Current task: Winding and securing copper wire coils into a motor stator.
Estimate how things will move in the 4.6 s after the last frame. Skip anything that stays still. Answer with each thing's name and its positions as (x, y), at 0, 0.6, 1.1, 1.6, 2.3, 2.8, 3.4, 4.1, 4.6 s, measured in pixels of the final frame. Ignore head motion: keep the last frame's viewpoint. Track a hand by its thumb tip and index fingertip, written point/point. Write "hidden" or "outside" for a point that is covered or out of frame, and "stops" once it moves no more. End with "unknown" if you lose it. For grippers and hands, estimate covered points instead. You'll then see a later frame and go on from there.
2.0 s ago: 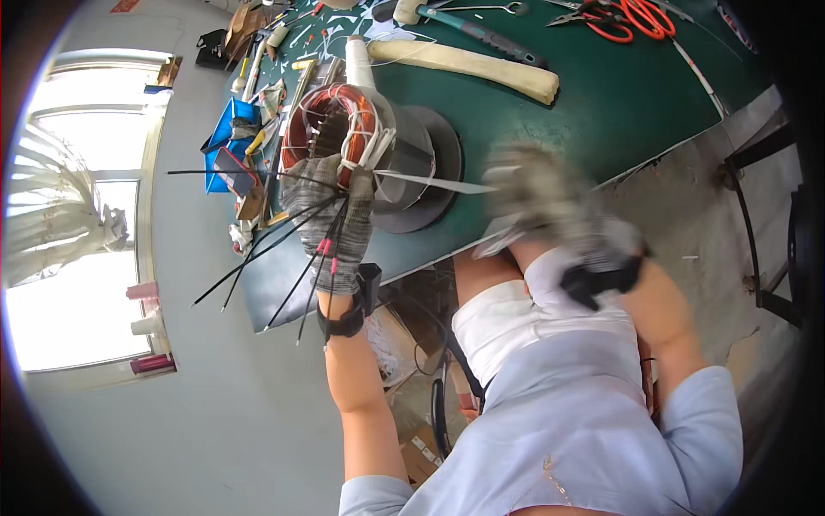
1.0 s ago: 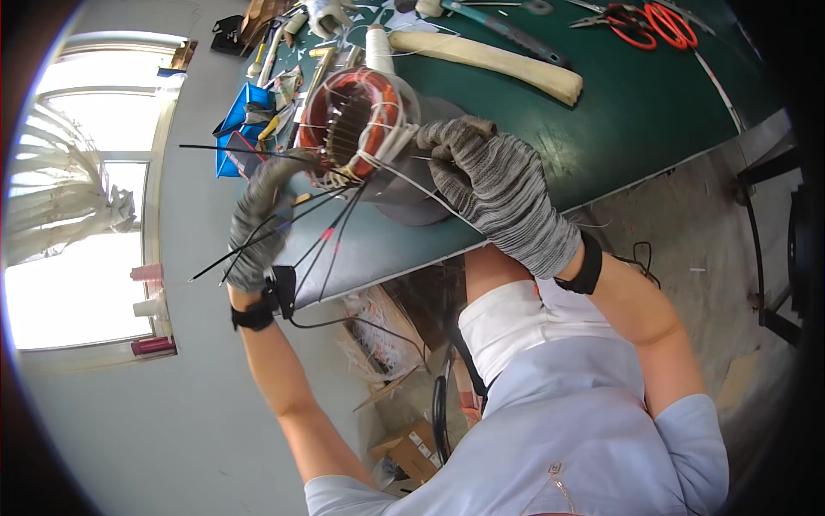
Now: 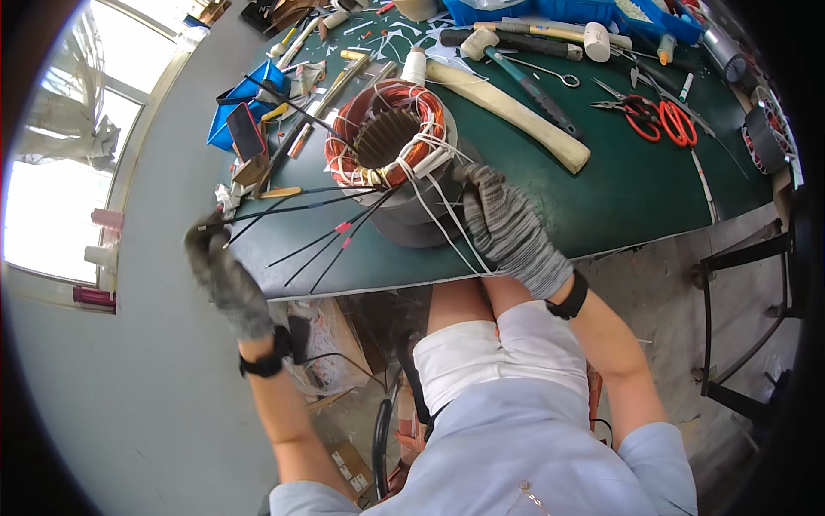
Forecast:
white lacing cord: (445, 222) (540, 216) (504, 197) (507, 207) (453, 183) (437, 169) (466, 246) (509, 255) (451, 223)
thin metal lacing needle: (451, 204) hidden hidden hidden hidden hidden hidden hidden (444, 184)
left hand: (213, 238)/(210, 218) (408, 171)/(391, 148) (430, 166)/(410, 143) (414, 169)/(395, 147) (434, 179)/(409, 144) (429, 184)/(443, 166) (432, 198)/(408, 150) (388, 174)/(375, 159) (407, 182)/(390, 144)
right hand: (476, 192)/(467, 169) (655, 369)/(657, 362) (558, 282)/(545, 275) (626, 282)/(635, 274) (469, 195)/(452, 200) (475, 157)/(454, 161) (458, 198)/(435, 198) (628, 321)/(627, 306) (465, 194)/(467, 186)

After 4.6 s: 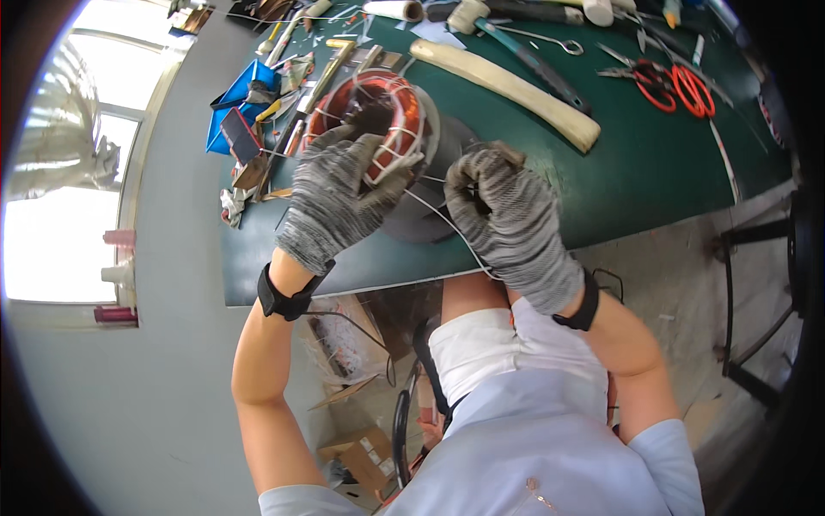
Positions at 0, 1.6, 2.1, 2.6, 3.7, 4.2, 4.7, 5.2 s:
white lacing cord: (445, 222) (548, 195) (583, 183) (456, 216) (434, 247) (463, 170) (500, 241) (435, 213)
left hand: (397, 177)/(375, 139) (412, 168)/(371, 137) (414, 181)/(380, 143) (427, 165)/(399, 134) (426, 199)/(426, 165) (410, 176)/(382, 145) (385, 173)/(367, 147) (401, 178)/(378, 133)
right hand: (459, 187)/(459, 180) (728, 330)/(737, 318) (692, 315)/(686, 304) (410, 129)/(389, 104) (460, 206)/(452, 190) (499, 200)/(478, 211) (649, 317)/(654, 289) (439, 179)/(431, 154)

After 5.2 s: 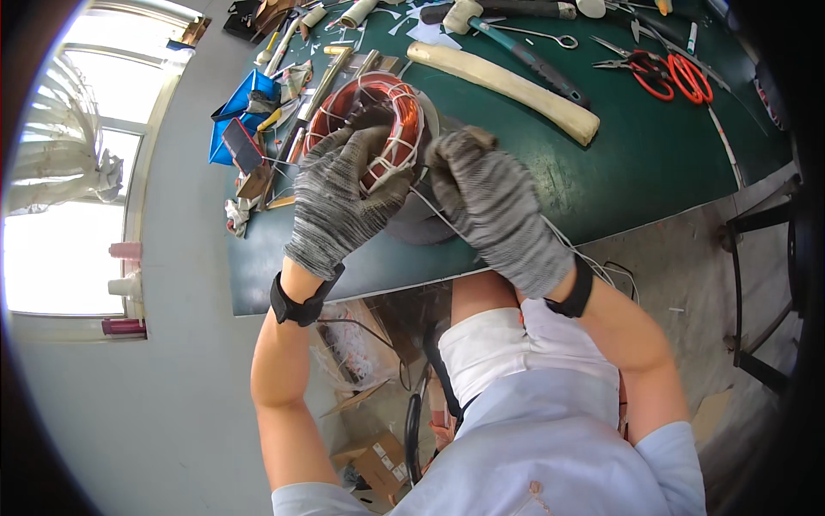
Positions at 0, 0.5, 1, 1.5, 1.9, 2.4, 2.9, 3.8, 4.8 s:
motor stator with copper coils: (374, 142) (372, 163) (371, 148) (382, 145) (386, 144) (387, 150) (373, 158) (384, 145) (382, 142)
white lacing cord: (438, 213) (452, 236) (452, 193) (424, 168) (460, 172) (587, 213) (524, 171) (485, 217) (473, 209)
left hand: (403, 179)/(378, 135) (407, 167)/(312, 102) (416, 160)/(374, 118) (424, 172)/(386, 149) (421, 165)/(395, 124) (409, 179)/(375, 145) (422, 160)/(385, 124) (426, 167)/(388, 138) (428, 165)/(392, 114)
right hand: (441, 179)/(432, 153) (359, 113)/(338, 92) (504, 18)/(476, 13) (442, 48)/(396, 41) (522, 173)/(493, 134) (704, 381)/(704, 371) (597, 233)/(594, 251) (468, 174)/(481, 148) (538, 222)/(536, 226)

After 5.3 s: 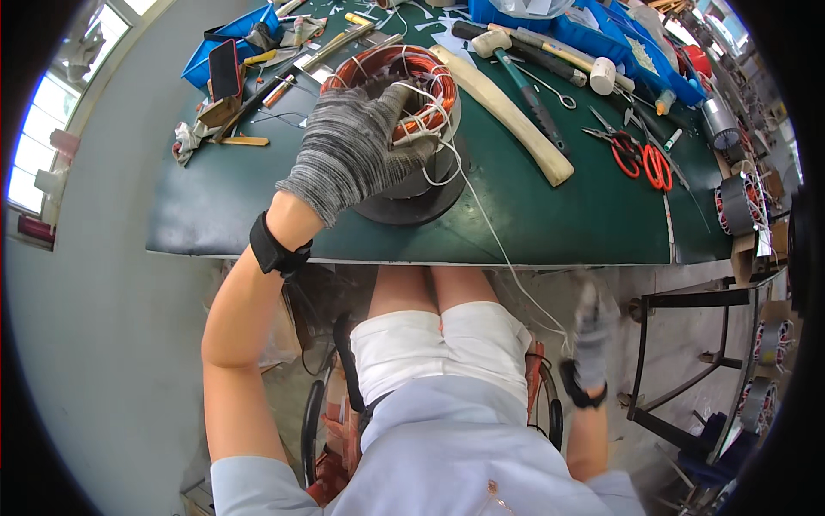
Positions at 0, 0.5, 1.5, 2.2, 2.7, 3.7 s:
white lacing cord: (496, 239) (497, 229) (472, 191) (432, 234) (404, 231) (438, 244)
left hand: (433, 144)/(412, 88) (433, 151)/(427, 100) (431, 160)/(415, 112) (425, 157)/(412, 106) (409, 178)/(408, 134) (362, 140)/(370, 107)
right hand: (581, 307)/(583, 288) (542, 337)/(540, 332) (515, 190)/(488, 172) (477, 162)/(463, 166) (432, 205)/(419, 210) (551, 319)/(553, 291)

